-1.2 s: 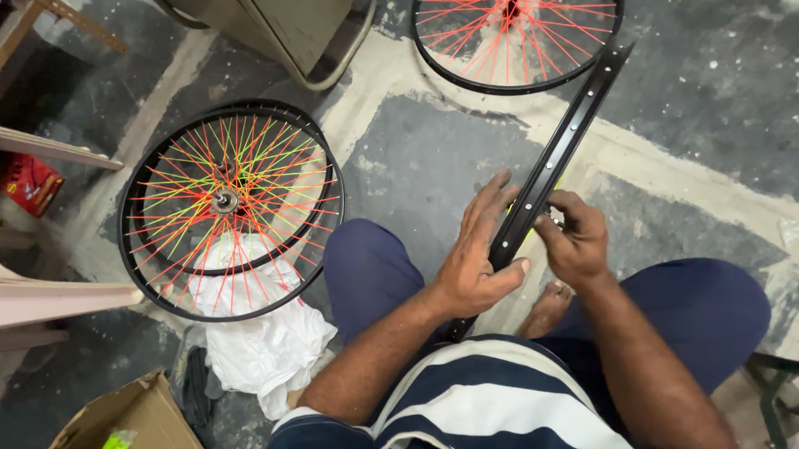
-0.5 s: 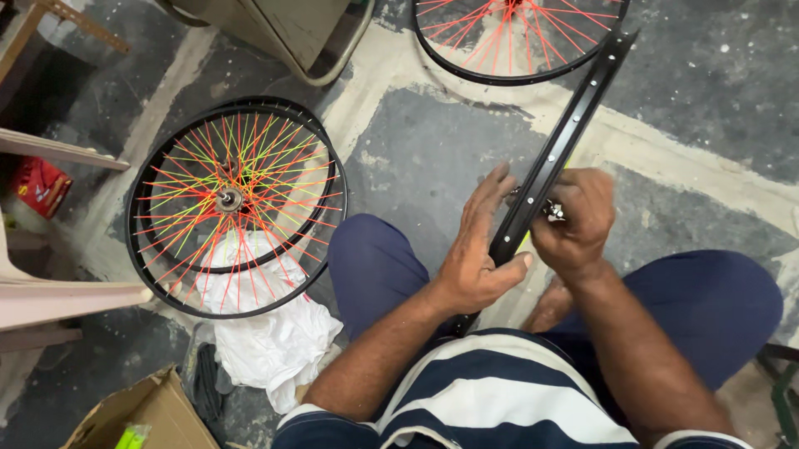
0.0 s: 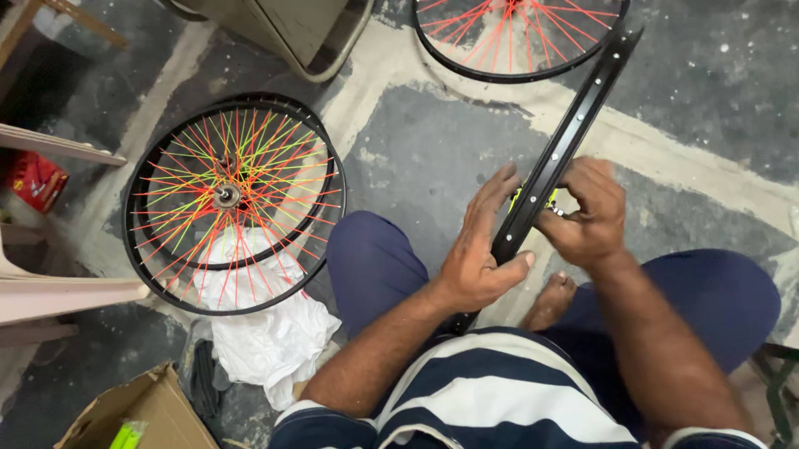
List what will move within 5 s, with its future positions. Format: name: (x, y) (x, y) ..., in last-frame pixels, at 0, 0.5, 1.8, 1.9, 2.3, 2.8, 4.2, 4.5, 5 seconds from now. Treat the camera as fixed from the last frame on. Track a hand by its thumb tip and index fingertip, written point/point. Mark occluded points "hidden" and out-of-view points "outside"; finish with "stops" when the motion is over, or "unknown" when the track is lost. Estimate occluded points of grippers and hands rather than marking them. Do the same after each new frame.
small round metal spoke wrench: (553, 205) hidden (564, 211) (563, 209) (559, 208) hidden hidden (568, 191) (589, 174)
left hand: (528, 259)/(511, 180) (530, 262)/(513, 182) (533, 262)/(512, 180) (533, 262)/(514, 180) (534, 262)/(515, 178) (533, 263)/(512, 180) (559, 225)/(529, 129) (528, 235)/(524, 144) (516, 280)/(521, 198)
right hand: (532, 208)/(541, 182) (552, 204)/(533, 181) (543, 208)/(546, 187) (545, 209)/(540, 190) (534, 202)/(551, 184) (550, 201)/(533, 180) (556, 209)/(553, 194) (578, 206)/(580, 190) (564, 202)/(544, 180)

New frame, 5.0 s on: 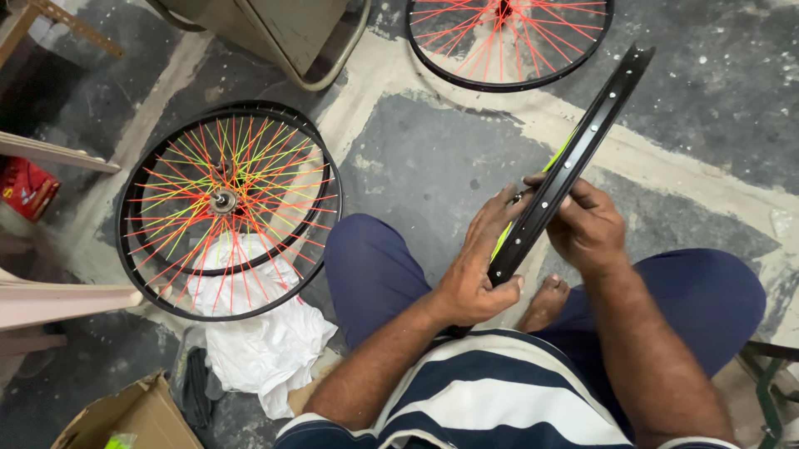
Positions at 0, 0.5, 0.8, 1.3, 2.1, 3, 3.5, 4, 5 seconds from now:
black bicycle wheel with neon yellow spokes: (538, 206) (543, 206) (537, 199) (543, 178) (532, 199) (527, 189) (542, 169) (543, 157) (565, 176)
small round metal spoke wrench: (586, 176) (605, 161) (616, 152) (588, 165) (568, 185) (546, 196) (588, 177) (593, 175) (591, 193)
left hand: (516, 282)/(519, 200) (506, 305)/(508, 240) (526, 251)/(524, 184) (576, 210)/(539, 135) (523, 247)/(514, 187) (514, 266)/(511, 190) (546, 245)/(528, 164) (531, 250)/(521, 186) (576, 155)/(586, 134)
right hand: (562, 204)/(541, 183) (571, 202)/(563, 192) (645, 148)/(636, 149) (607, 155)/(593, 158) (575, 193)/(580, 183) (543, 207)/(552, 192) (592, 184)/(601, 175) (597, 182)/(605, 175) (610, 176)/(600, 179)

